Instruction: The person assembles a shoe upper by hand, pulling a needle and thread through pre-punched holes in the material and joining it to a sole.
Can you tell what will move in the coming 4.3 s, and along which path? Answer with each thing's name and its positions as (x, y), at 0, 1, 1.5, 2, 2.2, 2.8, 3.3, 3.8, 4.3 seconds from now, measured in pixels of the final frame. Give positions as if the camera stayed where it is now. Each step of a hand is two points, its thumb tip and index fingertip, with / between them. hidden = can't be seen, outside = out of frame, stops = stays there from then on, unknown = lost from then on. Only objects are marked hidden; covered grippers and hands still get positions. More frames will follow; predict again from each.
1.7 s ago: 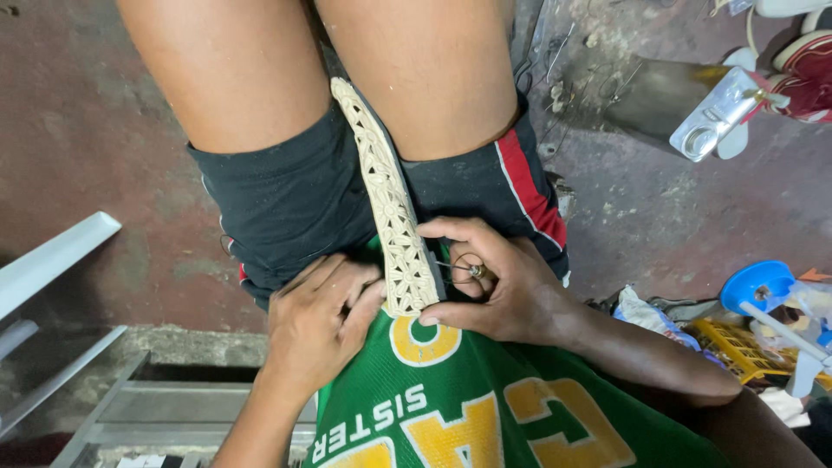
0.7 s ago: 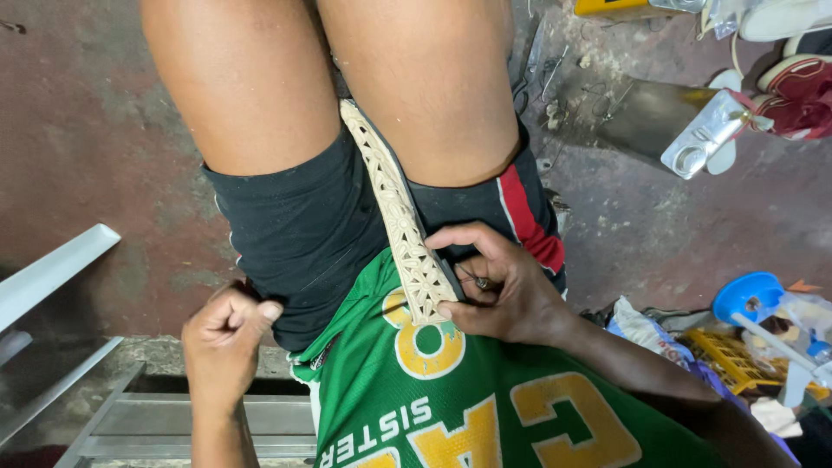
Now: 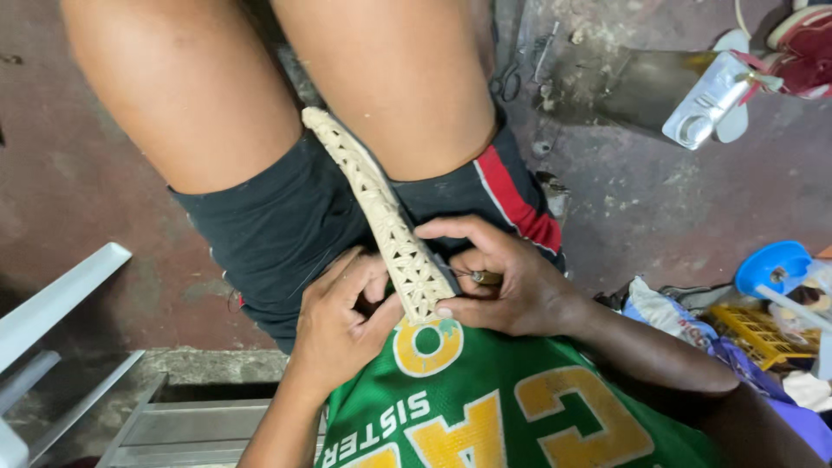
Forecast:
cream cut-out shoe with black sole: (386, 221) (390, 230) (382, 223) (377, 217) (379, 220) (383, 218) (378, 234) (383, 233) (370, 214)
stitching awl: (476, 276) (459, 286) (476, 280) (472, 279) (462, 279) (537, 268) (483, 261) (487, 250) (508, 279)
left hand: (404, 294)/(396, 258) (287, 287)/(277, 319) (403, 310)/(393, 272) (397, 291)/(373, 312) (396, 297)/(364, 306) (416, 301)/(413, 289) (423, 313)/(426, 303) (417, 312)/(409, 309) (414, 303)/(410, 288)
right hand: (444, 315)/(426, 234) (435, 340)/(436, 252) (440, 333)/(438, 253) (432, 317)/(440, 260) (432, 324)/(448, 274) (544, 253)/(534, 270) (468, 283)/(477, 298) (456, 270)/(476, 288) (512, 244)/(478, 264)

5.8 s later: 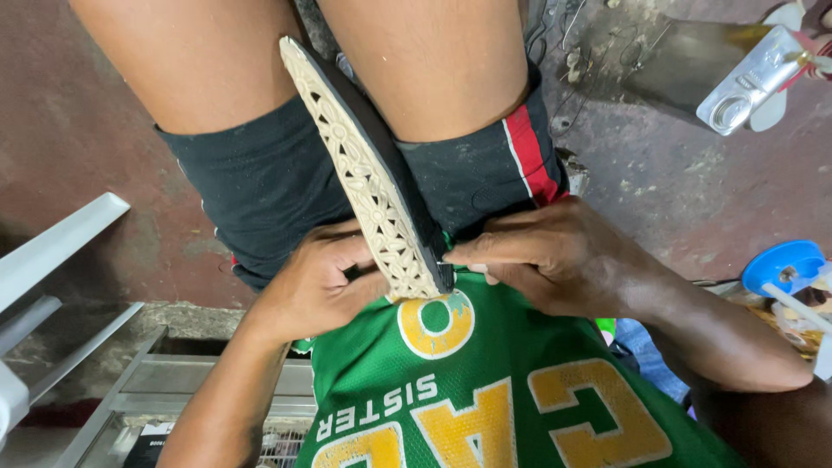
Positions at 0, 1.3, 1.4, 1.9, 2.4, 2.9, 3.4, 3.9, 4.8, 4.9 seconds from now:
cream cut-out shoe with black sole: (370, 175) (383, 180) (384, 181) (375, 177) (382, 163) (380, 157) (374, 171) (380, 175) (384, 160) (384, 159)
stitching awl: (465, 264) (446, 270) (445, 270) (454, 273) (451, 258) (451, 253) (451, 262) (453, 261) hidden hidden
left hand: (395, 278)/(411, 258) (416, 289)/(425, 265) (417, 287)/(426, 263) (388, 284)/(385, 267) (258, 260)/(240, 245) (283, 256)/(304, 272) (393, 265)/(405, 253) (398, 271)/(412, 257) (457, 289)/(401, 199) (445, 284)/(410, 198)
right hand: (493, 260)/(451, 250) (465, 275)/(457, 264) (461, 274)/(455, 263) (470, 276)/(465, 268) (467, 258)/(455, 250) (467, 257)/(453, 248) (475, 271)/(443, 254) (472, 270)/(470, 258) (463, 270)/(523, 259) (483, 257)/(548, 249)

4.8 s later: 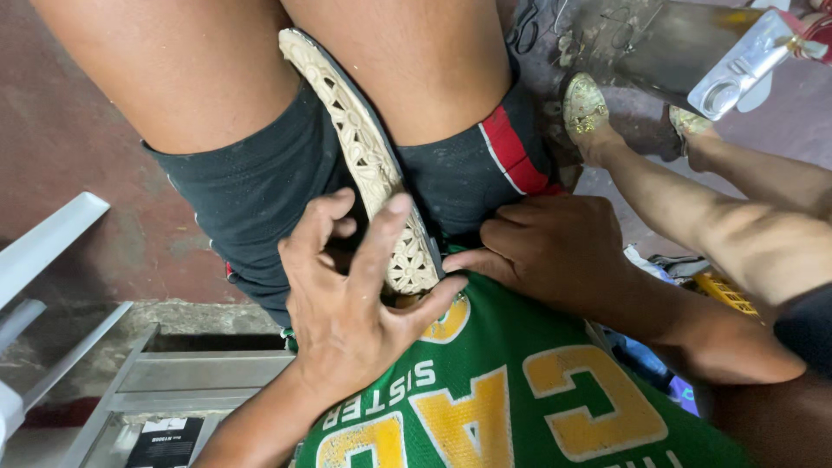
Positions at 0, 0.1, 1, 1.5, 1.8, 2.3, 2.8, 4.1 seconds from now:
cream cut-out shoe with black sole: (370, 162) (370, 162) (369, 152) (357, 160) (363, 161) (357, 161) (374, 161) (445, 115)
stitching awl: hidden hidden hidden hidden (466, 205) (519, 200) (527, 248) hidden
left hand: (451, 290)/(389, 203) (439, 285)/(398, 202) (448, 266)/(448, 247) (452, 301)/(461, 209) (466, 302)/(448, 184) (466, 296)/(433, 171) (355, 232)/(346, 195) (405, 227)/(357, 272)
right hand: (456, 270)/(516, 257) (476, 256)/(542, 246) (486, 333)/(519, 284) (498, 289)/(509, 277) (498, 203)/(502, 199) (553, 232)/(537, 199) (493, 268)/(470, 195) (471, 192)/(462, 140)

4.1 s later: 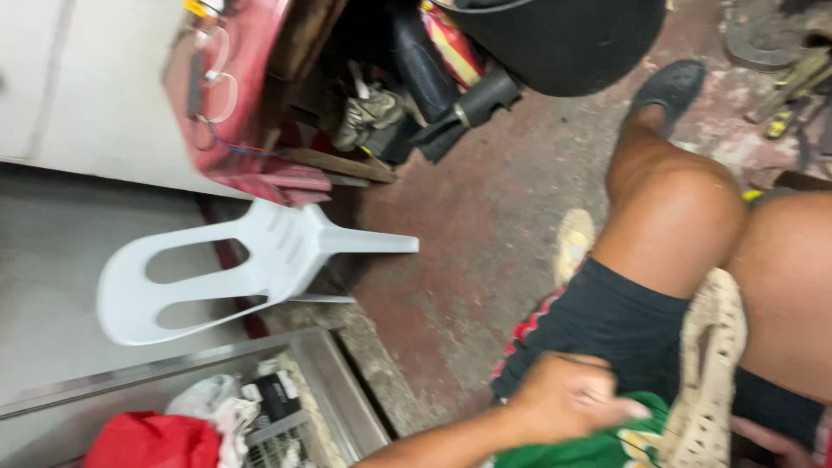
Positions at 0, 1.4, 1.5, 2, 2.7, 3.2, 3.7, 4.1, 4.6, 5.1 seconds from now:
cream cut-out shoe with black sole: (705, 377) (665, 382) (667, 383) (660, 378) (663, 383) (673, 380) (655, 361) (645, 353) (648, 348) (650, 369)
stitching awl: hidden outside outside outside outside outside outside outside (644, 463) (647, 459)
left hand: (641, 416)/(571, 407) (633, 458)/(634, 455) (635, 434)/(628, 436) (638, 455)/(639, 436) outside/(652, 465) (638, 443)/(663, 439) (632, 467)/(643, 437) outside/(630, 430) outside/(636, 434) (608, 457)/(634, 427)
right hand: (682, 450)/(704, 407) outside/(690, 453) outside/(687, 461) outside (746, 466)/outside outside/(717, 462) outside outside outside/(656, 457) outside/(660, 462)

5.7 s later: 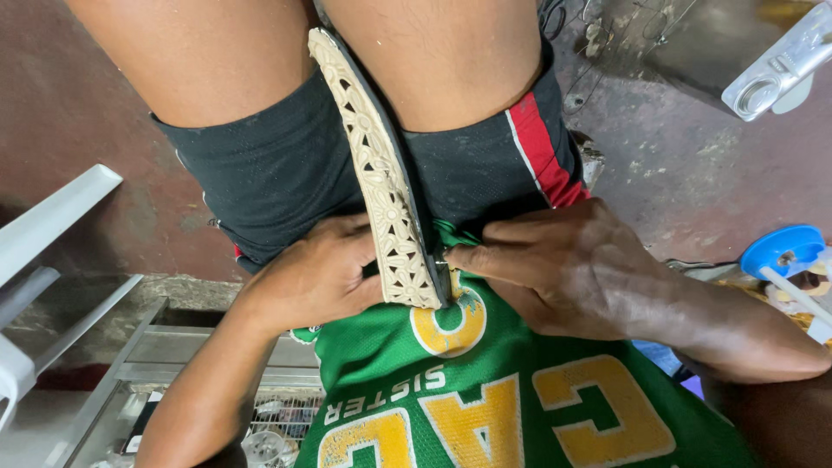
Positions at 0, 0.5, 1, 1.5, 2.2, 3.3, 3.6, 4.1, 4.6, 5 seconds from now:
cream cut-out shoe with black sole: (386, 172) (395, 169) (392, 164) (393, 172) (398, 169) (394, 166) (398, 168) (400, 164) (390, 164) (393, 154)
thin black thread: hidden hidden hidden (220, 267) hidden hidden hidden hidden (468, 281) (450, 277)
left hand: (407, 280)/(418, 249) (405, 286)/(419, 268) (405, 285)/(423, 262) (173, 238)/(152, 256) (318, 310)/(304, 305) (403, 273)/(413, 255) (406, 273)/(418, 255) (464, 318)/(376, 204) (463, 292)/(416, 220) (471, 267)/(472, 248)
right hand: (489, 275)/(451, 249) (478, 280)/(449, 252) (454, 273)/(451, 265) (467, 267)/(447, 256) (479, 258)/(462, 254) (493, 277)/(466, 251) (464, 278)/(479, 261) (469, 276)/(530, 255) (510, 269)/(584, 247) (499, 289)/(552, 257)

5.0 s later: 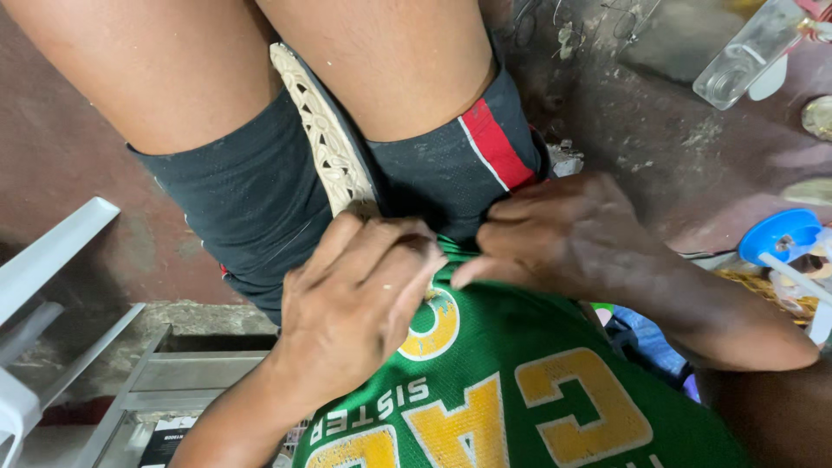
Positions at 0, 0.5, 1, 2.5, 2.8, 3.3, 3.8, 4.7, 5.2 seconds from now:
cream cut-out shoe with black sole: (343, 166) (343, 170) (347, 171) (334, 172) (358, 187) (362, 191) (374, 193) (363, 188) (363, 190)
stitching awl: hidden (438, 253) (421, 243) (425, 287) (484, 229) (460, 258) (457, 258) (436, 259) (530, 215)
thin black thread: (412, 280) (389, 276) (329, 261) (430, 311) (474, 232) (431, 263) (216, 261) hidden hidden
left hand: (429, 269)/(426, 251) (358, 292)/(352, 259) (307, 274)/(293, 229) (428, 312)/(395, 200) (305, 242)/(295, 220) (381, 267)/(341, 299) (237, 263)/(208, 280) (379, 269)/(362, 292) (396, 275)/(380, 248)
right hand: (463, 287)/(513, 253) (440, 254)/(437, 242) (420, 257)/(415, 238) (446, 289)/(407, 249) (480, 239)/(447, 194) (415, 307)/(405, 210) (422, 307)/(406, 215) (420, 318)/(450, 255) (501, 251)/(513, 262)

